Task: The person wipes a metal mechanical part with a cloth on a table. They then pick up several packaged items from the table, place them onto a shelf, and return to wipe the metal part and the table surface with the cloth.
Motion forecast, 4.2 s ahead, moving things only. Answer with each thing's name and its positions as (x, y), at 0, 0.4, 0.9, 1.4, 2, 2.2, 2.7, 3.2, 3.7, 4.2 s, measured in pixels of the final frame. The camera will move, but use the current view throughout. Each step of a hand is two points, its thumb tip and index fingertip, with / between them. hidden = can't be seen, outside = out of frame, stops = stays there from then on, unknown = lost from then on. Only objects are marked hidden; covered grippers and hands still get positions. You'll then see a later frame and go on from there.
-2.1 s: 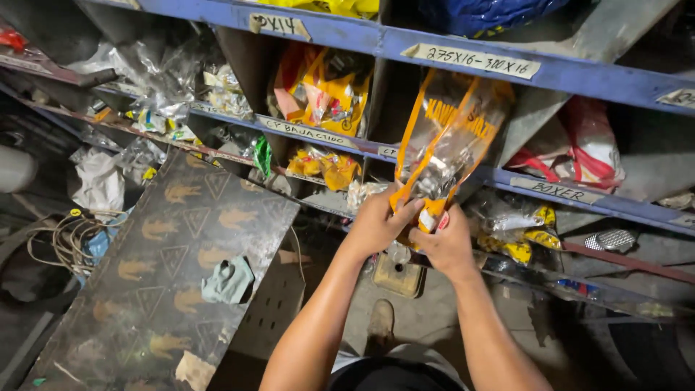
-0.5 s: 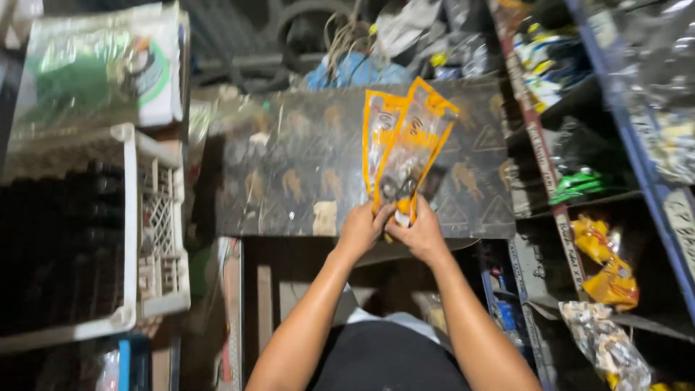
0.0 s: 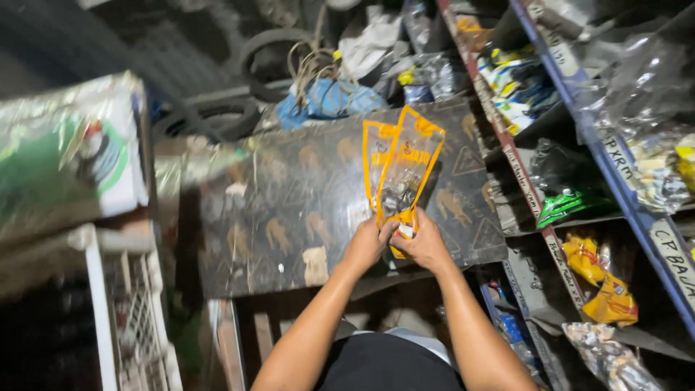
bent metal gear shift lever: hidden hidden (428, 160) (420, 174) (378, 178) (368, 179) (365, 182) (356, 185) (340, 202) (345, 204)
grey-green cloth: (406, 226) (406, 226) (406, 226) (406, 226) (406, 226) (380, 231) (390, 220) (335, 203) (353, 193) (349, 204)
orange-edged clear parts packet: (407, 174) (440, 158) (455, 162) (464, 156) (456, 164) stops
orange-edged parts packet with pink label: (379, 168) (414, 154) (435, 163) (447, 162) (438, 163) stops
left hand: (395, 223)/(390, 226) (431, 206)/(417, 206) (451, 211)/(433, 203) (388, 199)/(390, 199) (337, 204)/(343, 197) (325, 204)/(330, 196) (353, 198)/(356, 195) (340, 194)/(349, 193) (324, 198)/(333, 219) (341, 186)/(345, 196)
right hand: (388, 241)/(402, 215) (420, 219)/(430, 198) (450, 214)/(454, 198) (460, 210)/(467, 193) (394, 219)/(393, 204) (386, 240)/(380, 225) (400, 225)/(403, 218) (357, 199)/(347, 184) (376, 190)/(361, 173) (371, 198)/(354, 181)

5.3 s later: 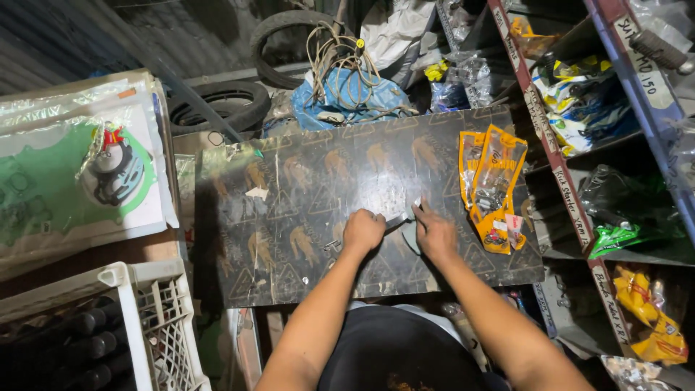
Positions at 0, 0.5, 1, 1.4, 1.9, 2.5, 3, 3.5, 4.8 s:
bent metal gear shift lever: (386, 225) (384, 224) (382, 224) (381, 221) (379, 225) (372, 227) (372, 222) (377, 219) (388, 202)
grey-green cloth: (412, 234) (413, 220) (405, 207) (407, 247) (407, 207) (410, 221) (423, 200) (424, 202) (435, 162)
left hand: (378, 215)/(375, 229) (374, 215)/(372, 227) (373, 214)/(371, 223) (371, 210)/(371, 221) (368, 209)/(371, 221) (370, 209)/(359, 218) (373, 210)/(366, 226) (374, 213)/(364, 225) (399, 188)/(390, 168)
right hand: (421, 220)/(411, 207) (420, 198)/(422, 197) (397, 220)/(395, 218) (409, 230)/(410, 235) (398, 229)/(390, 216) (415, 229)/(410, 205) (419, 192)/(420, 188) (431, 174)/(429, 196) (452, 156)/(450, 158)

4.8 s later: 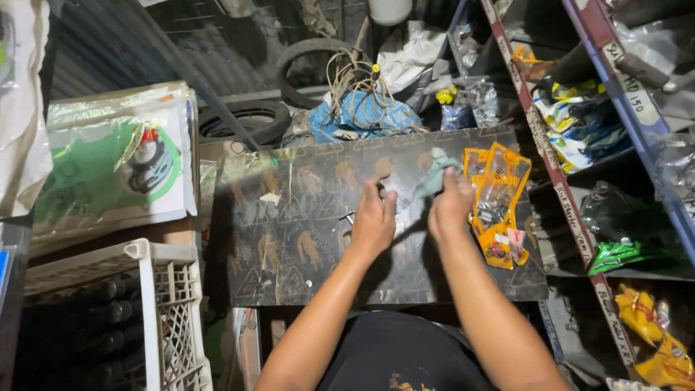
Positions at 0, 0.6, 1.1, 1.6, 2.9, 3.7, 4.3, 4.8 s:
bent metal gear shift lever: (382, 206) (403, 201) (399, 203) (382, 191) (397, 197) (365, 199) (350, 205) (325, 199)
grey-green cloth: (435, 176) (404, 198) (389, 204) (405, 208) (397, 227) (389, 219) (405, 208) (409, 205)
left hand: (392, 193)/(386, 175) (380, 185)/(380, 174) (359, 183)/(379, 167) (373, 179)/(392, 186) (376, 191)/(391, 205) (345, 178)/(360, 188) (322, 177)/(333, 186) (304, 170)/(315, 180)
right hand: (446, 166)/(444, 168) (419, 199)/(411, 205) (395, 209)/(391, 209) (408, 202)/(409, 220) (402, 220)/(402, 204) (396, 221)/(392, 212) (417, 210)/(413, 204) (431, 197)/(412, 204)

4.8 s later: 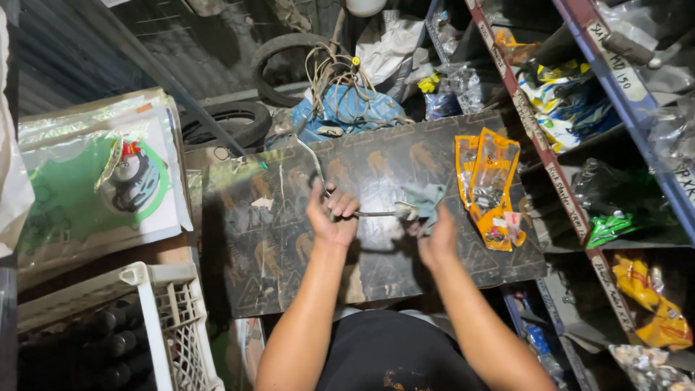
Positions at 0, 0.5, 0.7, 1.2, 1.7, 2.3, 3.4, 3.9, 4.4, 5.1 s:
bent metal gear shift lever: (339, 206) (351, 193) (373, 194) (398, 199) (448, 205) (443, 206) (392, 214) (405, 218) (400, 221) (333, 240)
grey-green cloth: (421, 204) (406, 239) (392, 250) (438, 213) (469, 235) (466, 206) (394, 214) (406, 215) (402, 222) (338, 247)
left hand: (314, 179)/(327, 188) (329, 172)/(343, 183) (351, 171)/(368, 176) (377, 184)/(393, 188) (456, 202)/(463, 201) (438, 238)/(437, 250) (407, 247)/(400, 262) (391, 234)/(395, 239) (402, 252)/(405, 260) (329, 287)/(331, 285)
right hand: (443, 194)/(425, 203) (411, 214)/(399, 225) (385, 237)/(389, 255) (444, 211)/(437, 212) (470, 212)/(467, 223) (478, 197)/(475, 192) (389, 215)/(402, 226) (406, 221)/(414, 228) (402, 228)/(410, 236) (342, 235)/(346, 240)

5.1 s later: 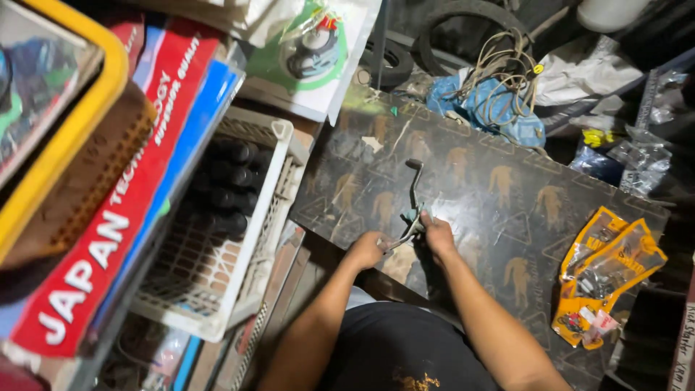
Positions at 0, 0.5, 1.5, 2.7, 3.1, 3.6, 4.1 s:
bent metal gear shift lever: (414, 212) (403, 191) (392, 184) stops
grey-green cloth: (413, 220) (435, 218) (609, 314) (543, 255) (478, 241) (507, 243) (494, 241)
orange-edged clear parts packet: (606, 278) (606, 278) (606, 278) (511, 238) (474, 228) (470, 229) (458, 226)
left hand: (388, 245)/(388, 246) (377, 211)/(376, 212) (540, 277)/(536, 267) (504, 243)/(503, 243) (439, 223)/(433, 223) (445, 242)/(465, 231) (434, 258)/(459, 243)
right hand: (426, 213)/(423, 220) (440, 209)/(434, 214) (605, 317)/(611, 322) (528, 246)/(536, 248) (457, 240)/(478, 242) (497, 252)/(508, 244) (481, 248)/(510, 230)

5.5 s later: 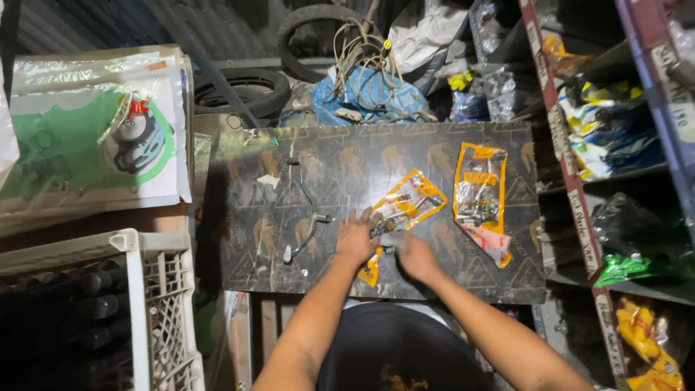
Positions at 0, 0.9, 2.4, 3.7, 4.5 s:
grey-green cloth: (390, 241) (423, 212) (395, 196) (395, 210) (403, 215)
orange-edged clear parts packet: (396, 217) (393, 215) (391, 221) (386, 224) (382, 229)
left hand: (377, 240)/(379, 217) (377, 235)/(376, 211) (376, 257)/(380, 247) (381, 259)/(384, 244) (362, 245)/(357, 235)
right hand: (396, 248)/(392, 237) (425, 223)/(429, 213) (399, 207)/(399, 198) (392, 229)/(387, 228) (400, 234)/(397, 225)

